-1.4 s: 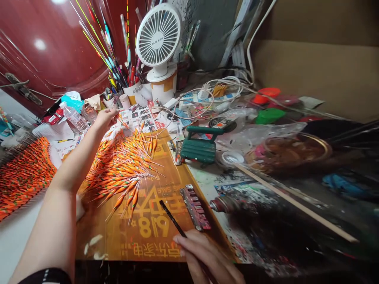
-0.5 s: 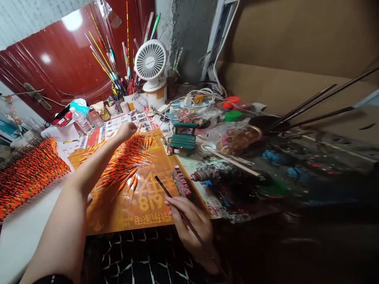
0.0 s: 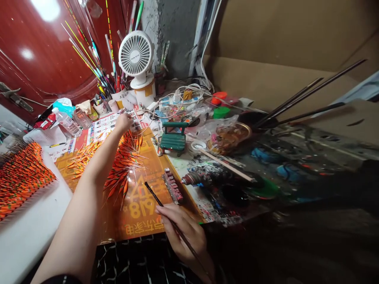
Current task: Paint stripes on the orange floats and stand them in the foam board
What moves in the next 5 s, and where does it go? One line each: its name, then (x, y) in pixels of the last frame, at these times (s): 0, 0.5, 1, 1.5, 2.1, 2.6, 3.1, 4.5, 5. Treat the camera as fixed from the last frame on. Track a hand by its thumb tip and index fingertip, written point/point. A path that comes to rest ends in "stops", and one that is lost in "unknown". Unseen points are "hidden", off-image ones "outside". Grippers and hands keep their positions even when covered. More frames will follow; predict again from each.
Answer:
thin dark paintbrush: (175, 225) (176, 229) (173, 228) (175, 229) (174, 228) (171, 219) (168, 217) hidden hidden
left hand: (133, 122)/(132, 119) (118, 153)/(114, 149) (127, 149)/(127, 148) (145, 144)/(142, 142) (138, 134)/(137, 135) (119, 173)/(116, 175) (122, 173)/(122, 174) (126, 164)/(126, 164) (115, 164)/(115, 162)
right hand: (165, 216)/(156, 209) (164, 216)/(155, 210) (162, 215)/(153, 208) (162, 213)/(153, 207) (161, 212)/(152, 206) (161, 212)/(155, 203) (160, 209)/(154, 201) unknown

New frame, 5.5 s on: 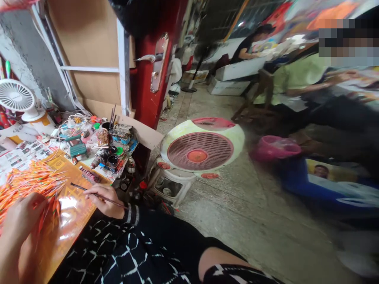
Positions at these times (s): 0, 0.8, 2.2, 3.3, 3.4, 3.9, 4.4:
thin dark paintbrush: (98, 196) (137, 163) (141, 154) (140, 159) (142, 157) (141, 172) (115, 198)
orange fishing float: hidden (54, 204) (70, 200) (80, 187) (82, 185) (79, 189) (83, 185)
right hand: (90, 196)/(84, 195) (127, 161)/(123, 162) (126, 155)/(124, 159) (126, 161)/(123, 161) (129, 159)/(125, 160) (130, 170)/(125, 172) (111, 197)/(103, 195)

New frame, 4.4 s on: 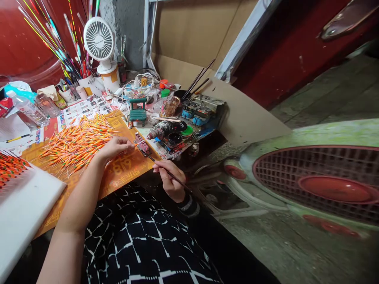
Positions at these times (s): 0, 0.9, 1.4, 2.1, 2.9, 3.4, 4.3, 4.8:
thin dark paintbrush: (166, 171) (154, 173) (154, 171) (141, 179) (140, 180) (135, 186) (140, 182) (159, 166)
orange fishing float: (135, 145) (135, 144) (135, 145) (132, 148) (132, 148) (133, 149) (133, 149) (128, 151)
right hand: (161, 169)/(155, 163) (149, 168)/(143, 162) (149, 167)/(143, 162) (139, 178)/(132, 170) (137, 179)/(131, 170) (133, 182)/(125, 174) (138, 182)/(132, 174) (154, 162)/(147, 153)

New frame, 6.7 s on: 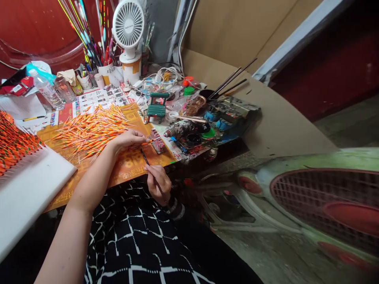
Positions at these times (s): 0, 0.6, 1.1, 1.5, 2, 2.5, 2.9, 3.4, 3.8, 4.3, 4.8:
thin dark paintbrush: (152, 173) (151, 175) (151, 177) (149, 178) (173, 153) (144, 169) (132, 185) (138, 177) (139, 176) (157, 164) (166, 171)
orange fishing float: (147, 140) (147, 141) (147, 141) (147, 141) (144, 147) (124, 156) (72, 169) (30, 166) (33, 164) hidden hidden
left hand: (152, 142)/(138, 145) (151, 142)/(138, 145) (152, 142)/(138, 146) (152, 142)/(139, 146) (145, 148)/(136, 150) (130, 162)/(129, 161) (74, 174)/(75, 176) (34, 168)/(37, 166) (36, 168)/(38, 166) (71, 158)/(72, 160) (118, 146)/(117, 145)
right hand: (149, 174)/(146, 166) (147, 173)/(144, 163) (147, 173)/(143, 162) (146, 175)/(140, 166) (167, 147)/(162, 139) (134, 164)/(131, 163) (119, 181)/(116, 176) (127, 174)/(125, 170) (128, 174)/(126, 170) (151, 163)/(148, 156) (160, 169)/(154, 163)

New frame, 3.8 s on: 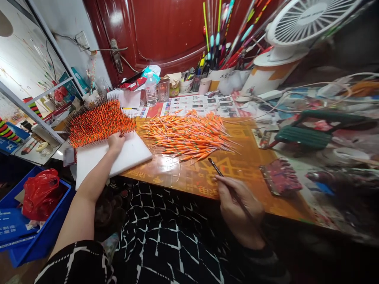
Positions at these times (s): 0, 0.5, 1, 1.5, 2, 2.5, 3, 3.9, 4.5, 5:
thin dark paintbrush: (235, 194) (282, 197) (305, 215) (336, 234) (330, 226) (303, 212) (299, 212) (262, 205) (260, 204) (246, 204)
orange fishing float: hidden hidden (214, 145) (269, 157) (277, 159) (275, 161) (280, 160) (273, 161) (276, 163) (275, 163)
left hand: (123, 137)/(124, 137) (155, 140)/(154, 142) (208, 150)/(205, 149) (265, 159)/(257, 156) (278, 163)/(257, 163) (278, 163)/(260, 166) (281, 163)/(258, 165) (282, 165)/(256, 166) (285, 167)/(252, 164) (287, 167)/(252, 164)
right hand: (217, 183)/(214, 178) (268, 190)/(263, 180) (287, 205)/(280, 192) (310, 214)/(305, 200) (309, 212)/(307, 198) (290, 203)/(291, 189) (288, 201)/(284, 186) (253, 200)/(259, 184) (249, 197)/(257, 182) (238, 197)/(238, 180)

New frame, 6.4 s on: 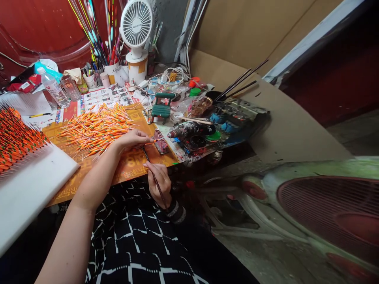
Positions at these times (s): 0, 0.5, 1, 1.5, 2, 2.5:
thin dark paintbrush: (154, 176) (154, 176) (154, 175) (152, 180) (175, 154) (149, 172)
orange fishing float: (152, 140) (152, 140) (151, 140) (151, 140) (146, 146) (128, 152)
left hand: (156, 142)/(142, 145) (156, 141)/(144, 146) (156, 141)/(146, 147) (156, 141)/(145, 145) (149, 146)/(140, 148) (137, 163)/(134, 163)
right hand: (150, 173)/(147, 163) (150, 172)/(148, 161) (150, 172)/(148, 160) (148, 175)/(143, 164) (169, 147)/(164, 138) (137, 164)/(135, 165)

